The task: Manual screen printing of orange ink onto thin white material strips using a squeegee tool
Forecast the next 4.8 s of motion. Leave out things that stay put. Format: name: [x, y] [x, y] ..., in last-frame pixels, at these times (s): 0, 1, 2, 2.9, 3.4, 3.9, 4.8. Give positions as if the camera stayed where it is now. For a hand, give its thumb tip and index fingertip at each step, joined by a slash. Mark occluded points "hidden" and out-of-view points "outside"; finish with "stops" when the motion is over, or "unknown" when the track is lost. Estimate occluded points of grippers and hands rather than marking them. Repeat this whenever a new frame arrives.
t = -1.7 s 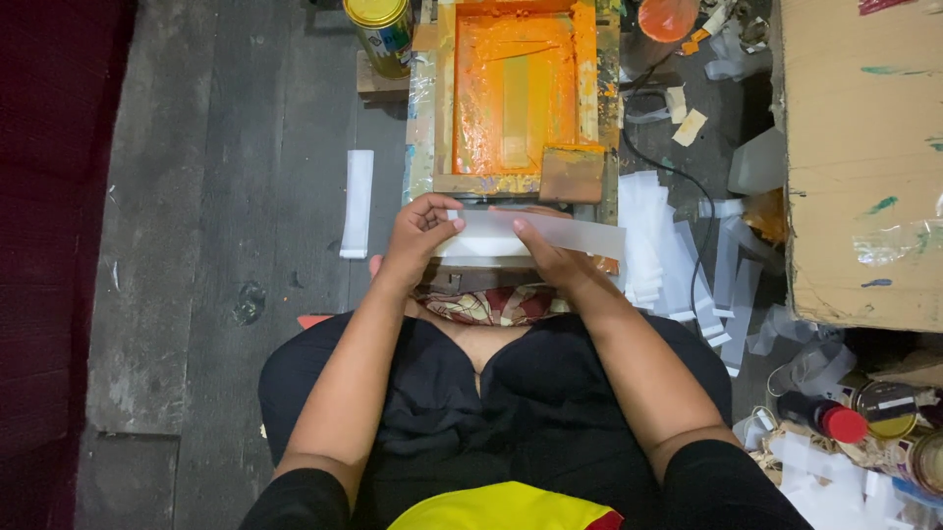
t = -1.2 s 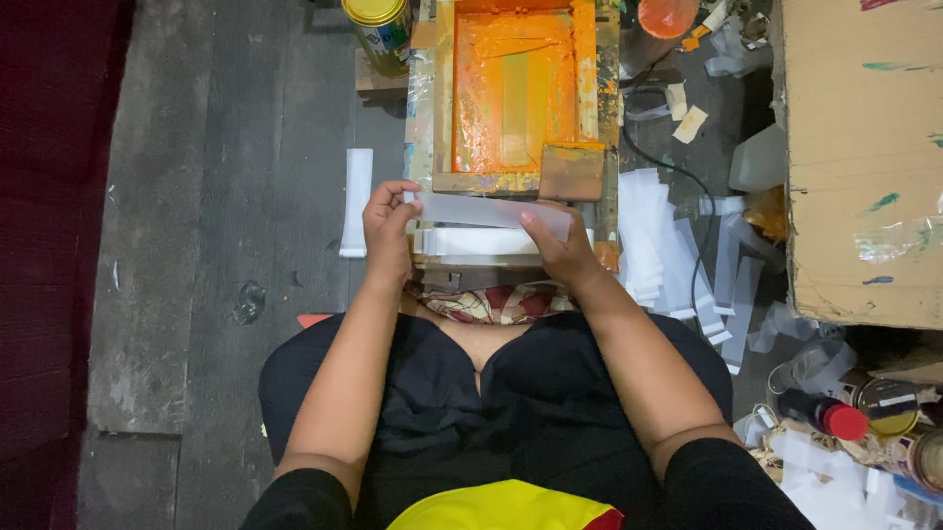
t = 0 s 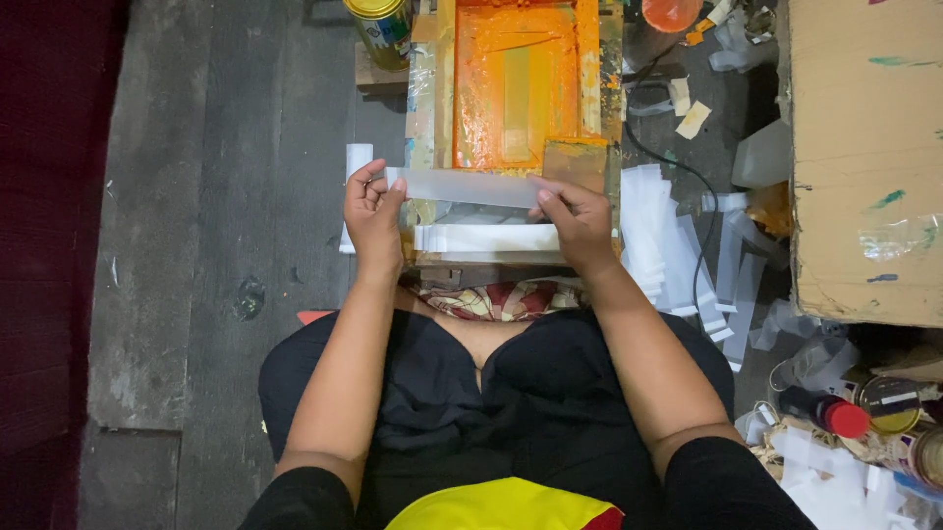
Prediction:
translucent white strip: [469, 187] [463, 188] [435, 232] [473, 190] [483, 179] [485, 180] [494, 182]
left hand: [400, 182]/[379, 163] [399, 184]/[421, 160] [479, 225]/[498, 205] [403, 177]/[419, 174] [418, 186]/[410, 179] [406, 192]/[411, 182] [418, 195]/[414, 176]
right hand: [542, 193]/[532, 184] [544, 190]/[548, 178] [496, 232]/[499, 224] [556, 184]/[560, 180] [562, 182]/[566, 178] [562, 183]/[567, 181] [563, 181]/[581, 166]

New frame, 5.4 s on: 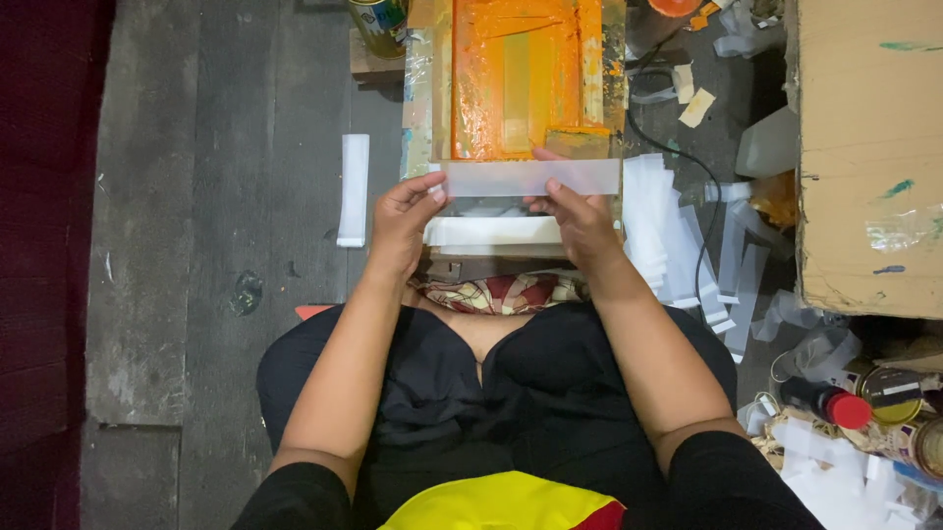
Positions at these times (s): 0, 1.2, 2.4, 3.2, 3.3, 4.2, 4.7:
translucent white strip: [525, 178] [538, 208] [469, 178] [430, 218] [434, 218] [452, 197] [456, 196]
left hand: [443, 195]/[438, 174] [462, 211]/[455, 203] [399, 174]/[382, 164] [495, 230]/[506, 211] [490, 225]/[499, 209] [446, 198]/[435, 201] [441, 191]/[427, 197]
right hand: [552, 181]/[543, 148] [519, 203]/[510, 184] [546, 179]/[539, 158] [489, 232]/[488, 223] [489, 231]/[488, 221] [537, 187]/[538, 170] [532, 190]/[536, 178]

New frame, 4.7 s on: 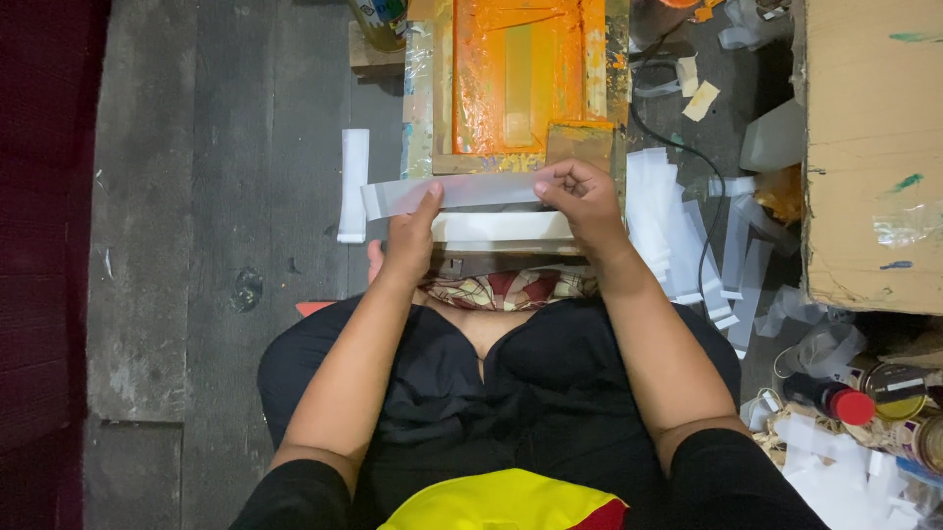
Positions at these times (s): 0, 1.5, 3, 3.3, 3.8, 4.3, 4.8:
translucent white strip: [457, 191] [550, 188] [495, 224] [501, 213] [501, 165] [492, 155] [494, 148]
wooden screen frame with orange ink: [520, 71] [520, 71] [511, 61] [509, 40] [517, 22] [508, 26] [505, 24]
wooden squeegee: [579, 147] [579, 147] [570, 139] [578, 108] [588, 93] [579, 93] [579, 88]
left hand: [442, 186]/[427, 193] [499, 259]/[505, 235] [494, 267]/[510, 268] [498, 256]/[517, 252] [493, 195]/[506, 159] [516, 212]/[501, 176] [516, 205]/[501, 172]
right hand: [533, 186]/[537, 173] [584, 144]/[608, 111] [534, 162]/[535, 141] [533, 140]/[541, 115] [539, 133]/[563, 91] [532, 137]/[555, 97] [534, 130]/[569, 86]

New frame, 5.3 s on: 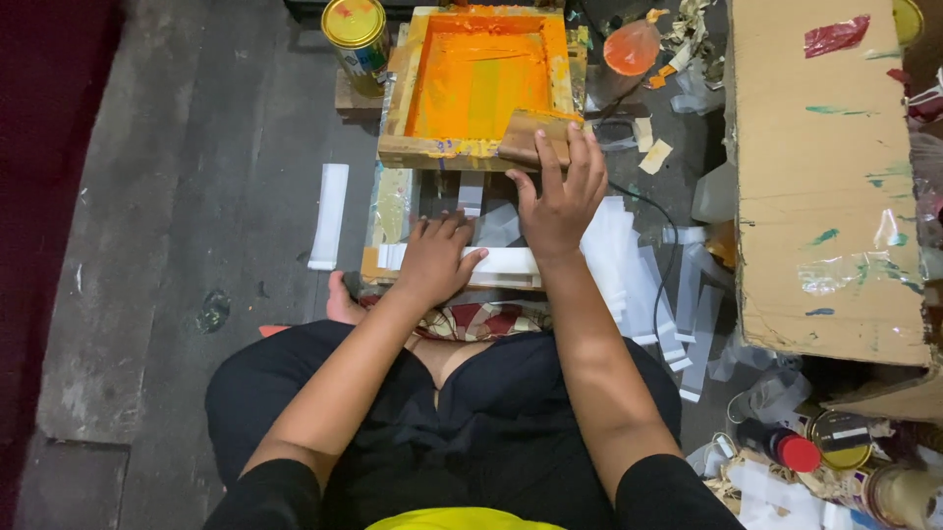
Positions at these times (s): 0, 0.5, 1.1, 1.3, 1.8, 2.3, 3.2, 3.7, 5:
wooden screen frame with orange ink: [482, 82] [485, 83] [485, 108] [493, 112] stops
wooden squeegee: [538, 138] [537, 141] [530, 182] [531, 187] [536, 191] [535, 191] [527, 181] [501, 161] [497, 148]
left hand: [484, 252]/[472, 225] [433, 216]/[423, 216] [415, 191]/[390, 169] [420, 200]/[397, 171] [412, 187]/[399, 170] [412, 192]/[407, 179] [404, 175]/[396, 178] [401, 174]/[392, 176] [403, 170]/[398, 167]
right hand: [503, 169]/[537, 132] [504, 169]/[534, 135] [517, 209]/[523, 158] [514, 217]/[523, 165] [517, 218]/[527, 169] [518, 220]/[521, 170] [520, 185]/[505, 159] [502, 171]/[474, 145] [487, 154]/[489, 157]

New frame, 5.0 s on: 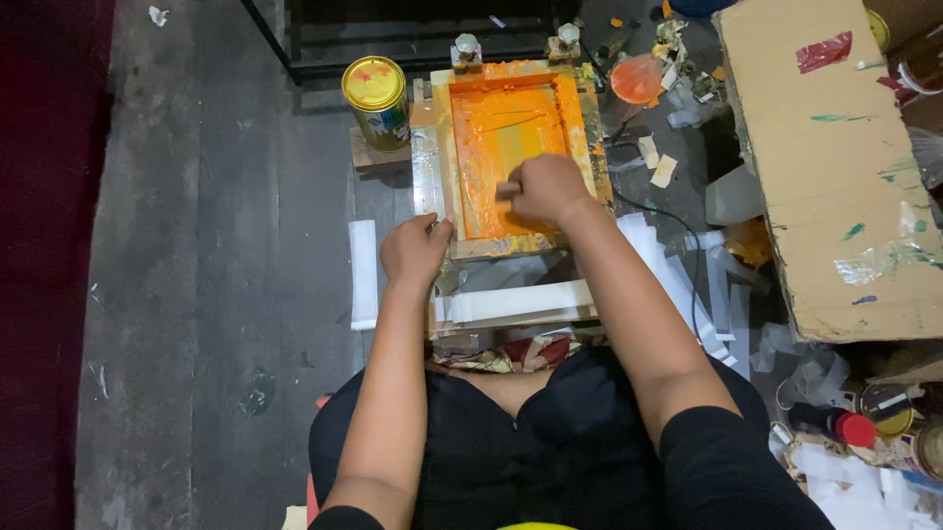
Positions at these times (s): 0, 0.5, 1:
wooden squeegee: [526, 187] [524, 182] [517, 162]
right hand: [521, 195]/[519, 196] [524, 206]/[501, 167] [516, 170]/[514, 167]

